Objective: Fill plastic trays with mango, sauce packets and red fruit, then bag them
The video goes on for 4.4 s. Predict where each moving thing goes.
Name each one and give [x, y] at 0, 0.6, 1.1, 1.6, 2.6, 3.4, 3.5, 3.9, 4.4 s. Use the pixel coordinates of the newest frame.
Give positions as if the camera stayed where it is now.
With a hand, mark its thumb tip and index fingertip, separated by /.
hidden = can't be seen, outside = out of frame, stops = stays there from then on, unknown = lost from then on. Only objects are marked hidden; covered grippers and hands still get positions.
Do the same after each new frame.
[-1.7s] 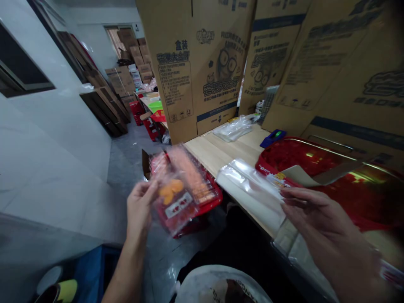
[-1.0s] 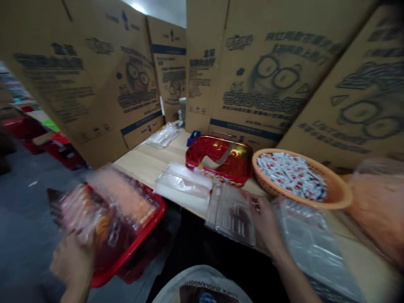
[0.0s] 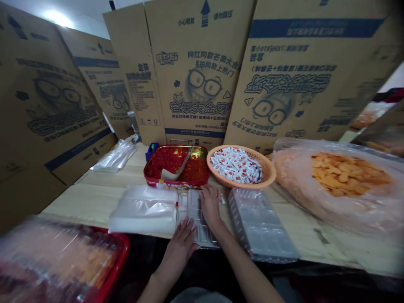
clear plastic compartment tray: [260, 222] [269, 227] [295, 236] [298, 236] [304, 227] [294, 212] [297, 217] [302, 223] [291, 214]
orange mango pieces: hidden hidden hidden hidden hidden [333, 161] [317, 163] [279, 185] [274, 183]
left hand: [196, 244]/[197, 229] [268, 266]/[271, 251] [288, 272]/[292, 254] [289, 270]/[291, 255] [294, 213]/[281, 206] [290, 200]/[271, 189] [291, 201]/[274, 190] [296, 207]/[277, 191] [285, 203]/[268, 189]
right hand: [203, 193]/[200, 190] [279, 204]/[271, 200] [281, 196]/[277, 198] [277, 196]/[270, 194] [317, 169]/[308, 171] [329, 161]/[324, 161] [325, 163]/[321, 162] [288, 182]/[286, 184] [318, 168]/[316, 168]

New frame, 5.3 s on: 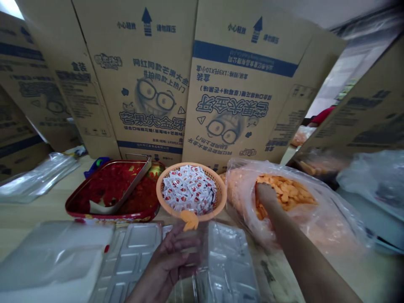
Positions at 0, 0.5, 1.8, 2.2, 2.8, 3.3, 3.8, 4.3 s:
clear plastic compartment tray: [193, 261] [185, 268] outside [77, 296] [97, 281] [106, 272] [91, 275] [63, 289]
orange mango pieces: [189, 221] [184, 220] [94, 263] [74, 260] [95, 243] [96, 238] [81, 243] [49, 258]
orange mango pieces: hidden [242, 191] [112, 256] [92, 251] [108, 234] [111, 230] [97, 233] [68, 246]
white and red sauce packet: [168, 232] [168, 232] [168, 232] [171, 233] [100, 265] [99, 266] [84, 271] [52, 289]
white and red sauce packet: hidden hidden hidden hidden hidden hidden [147, 207] [64, 275]
left hand: [192, 251]/[183, 226] [183, 255]/[179, 227] outside/[93, 272] outside/[77, 267] [86, 301]/[98, 250] [84, 294]/[98, 245] [67, 302]/[85, 251] outside/[52, 266]
right hand: [263, 188]/[258, 188] [247, 196]/[246, 195] [156, 231]/[149, 235] [169, 236]/[167, 237] [100, 255]/[100, 255] [178, 199]/[179, 195] [145, 210]/[148, 210] [67, 268]/[60, 266]

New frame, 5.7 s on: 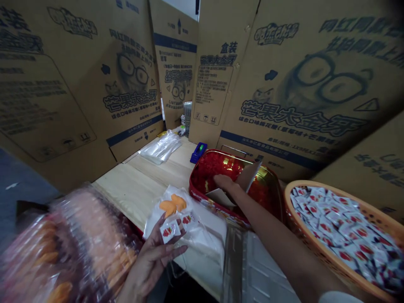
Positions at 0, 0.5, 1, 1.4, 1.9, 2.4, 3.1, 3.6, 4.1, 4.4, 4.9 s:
clear plastic compartment tray: [179, 229] [189, 232] [193, 234] [196, 235] [200, 237] [200, 240] [196, 239] [193, 235] [197, 238] [197, 238] [191, 240]
orange mango pieces: [168, 207] [177, 208] [180, 214] [182, 215] [183, 217] [185, 218] [181, 218] [177, 215] [181, 218] [181, 219] [176, 220]
orange mango pieces: [179, 202] [189, 204] [191, 208] [193, 210] [194, 211] [196, 214] [192, 213] [188, 210] [192, 213] [192, 214] [186, 215]
white and red sauce packet: [169, 231] [179, 230] [182, 235] [185, 235] [188, 238] [188, 241] [185, 239] [181, 236] [185, 239] [185, 239] [181, 239]
white and red sauce packet: [187, 221] [195, 224] [200, 226] [203, 228] [205, 230] [206, 234] [202, 231] [198, 228] [203, 231] [202, 231] [198, 231]
red fruit piece: hidden hidden hidden hidden hidden [221, 250] [205, 261] [201, 256] [205, 261] stops
red fruit piece: hidden hidden hidden hidden hidden hidden hidden hidden hidden [222, 252] [187, 283]
left hand: [171, 246]/[164, 215] [180, 244]/[173, 214] [186, 251]/[179, 220] [190, 253]/[184, 219] [191, 257]/[184, 221] [194, 259]/[184, 221] [190, 259]/[182, 220] [186, 254]/[177, 220] [189, 257]/[181, 223] [190, 259]/[181, 221] [186, 258]/[178, 221]
right hand: [211, 183]/[212, 182] [258, 207]/[252, 205] [250, 207]/[248, 207] [254, 214]/[250, 210] [230, 257]/[216, 244] [219, 249]/[216, 251] [243, 223]/[239, 221] [247, 210]/[245, 209] [252, 207]/[252, 201] [226, 260]/[221, 247] [198, 283]/[183, 276]

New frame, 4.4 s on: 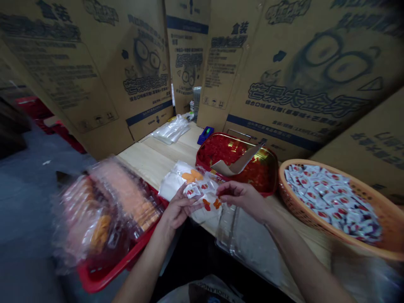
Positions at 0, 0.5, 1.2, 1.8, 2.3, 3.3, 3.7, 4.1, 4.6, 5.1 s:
clear plastic compartment tray: [200, 191] [196, 192] [195, 193] [198, 198] [203, 202] [210, 215] [251, 234] [268, 241] [264, 238] [294, 211]
orange mango pieces: [189, 178] [185, 178] [185, 179] [188, 182] [193, 185] [199, 189] [246, 198] [266, 205] [265, 206] [312, 185]
orange mango pieces: [197, 175] [193, 175] [194, 176] [197, 180] [202, 182] [211, 188] [262, 203] [283, 212] [282, 213] [331, 198]
white and red sauce packet: [191, 191] [188, 191] [187, 193] [189, 197] [193, 201] [199, 208] [239, 219] [255, 225] [253, 224] [285, 193]
white and red sauce packet: [205, 187] [201, 187] [201, 188] [203, 193] [208, 198] [216, 207] [263, 232] [282, 243] [280, 242] [308, 218]
red fruit piece: [217, 203] [216, 204] [213, 205] [215, 213] [219, 219] [227, 237] [263, 268] [280, 279] [277, 277] [286, 238]
red fruit piece: [206, 205] [205, 205] [202, 207] [203, 213] [207, 219] [212, 234] [246, 251] [262, 258] [258, 256] [275, 218]
red fruit piece: [218, 194] [192, 207] [193, 211] [193, 218] [197, 223] [198, 237] [232, 245] [247, 250] [244, 246] [261, 205]
clear plastic tray lid: [256, 244] [256, 244] [256, 244] [252, 235] [249, 225] [211, 217] [250, 233] [265, 240] [261, 236] [291, 210]
clear plastic bag: hidden hidden hidden hidden hidden hidden [197, 193] [199, 191] [198, 190] [222, 174]
left hand: [194, 201]/[188, 181] [192, 201]/[186, 181] [192, 204]/[186, 183] [191, 208]/[186, 186] [190, 200]/[191, 188] [198, 213]/[199, 195] [204, 175]/[203, 173] [200, 174]/[198, 173] [200, 176]/[198, 177] [207, 171]/[201, 177]
right hand: [220, 198]/[218, 193] [200, 207]/[190, 204] [253, 196]/[250, 196] [255, 202]/[251, 198] [248, 180]/[243, 189] [216, 186]/[216, 180] [260, 215]/[258, 215] [281, 225]/[280, 223] [281, 226]/[279, 223] [319, 208]/[319, 203]

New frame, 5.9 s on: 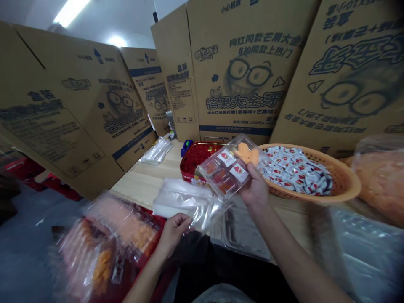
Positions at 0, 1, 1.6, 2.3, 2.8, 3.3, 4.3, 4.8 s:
clear plastic compartment tray: [231, 167] [223, 167] [214, 173] [200, 202] [192, 224] [156, 290] [92, 270] [100, 277]
orange mango pieces: [242, 151] [234, 152] [221, 157] [193, 180] [183, 199] [153, 281] hidden hidden
orange mango pieces: [253, 157] [245, 158] [232, 161] [206, 180] [193, 198] [165, 270] hidden hidden
white and red sauce packet: [226, 157] [217, 158] [205, 170] [188, 202] [179, 226] outside hidden hidden
white and red sauce packet: [239, 172] [229, 174] [220, 182] [207, 204] [199, 225] [163, 302] hidden hidden
red fruit piece: [227, 185] [214, 189] [210, 202] [211, 229] hidden hidden hidden hidden
red fruit piece: [218, 177] [209, 178] [203, 192] [199, 225] hidden hidden hidden hidden
red fruit piece: [210, 168] [200, 171] [192, 185] [187, 225] hidden hidden hidden hidden
clear plastic tray lid: [231, 167] [223, 167] [214, 173] [200, 202] [192, 224] [156, 290] [92, 270] [100, 277]
clear plastic bag: [205, 210] [201, 211] [198, 213] [195, 252] [192, 246] [162, 292] [97, 269] [103, 278]
left hand: [193, 218]/[191, 224] [194, 229]/[189, 231] [185, 220]/[187, 225] [187, 214]/[186, 213] [176, 214]/[178, 212] [150, 265]/[155, 257] [79, 272]/[88, 268] [95, 277]/[97, 277]
right hand: [248, 163]/[244, 159] [239, 163]/[234, 162] [230, 170]/[231, 167] [209, 189]/[211, 187] [199, 195]/[199, 183] [165, 251]/[163, 253] [193, 231]/[191, 219] unknown

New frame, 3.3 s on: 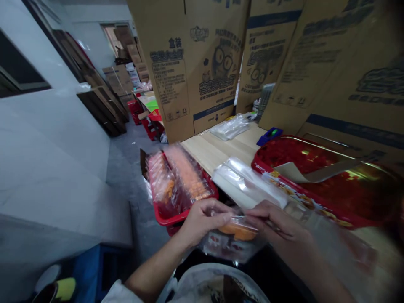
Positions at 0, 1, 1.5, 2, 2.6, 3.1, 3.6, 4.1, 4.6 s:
clear plastic compartment tray: [232, 236] [171, 186] [170, 193] hidden hidden hidden hidden hidden hidden
clear plastic tray lid: [232, 236] [171, 186] [170, 193] hidden hidden hidden hidden hidden hidden
clear plastic bag: [231, 240] [171, 187] [170, 194] hidden hidden hidden hidden hidden hidden
left hand: [232, 215]/[232, 213] [166, 182]/[168, 183] [168, 191]/[168, 191] unknown
right hand: [250, 217]/[246, 216] [288, 223]/[288, 210] unknown

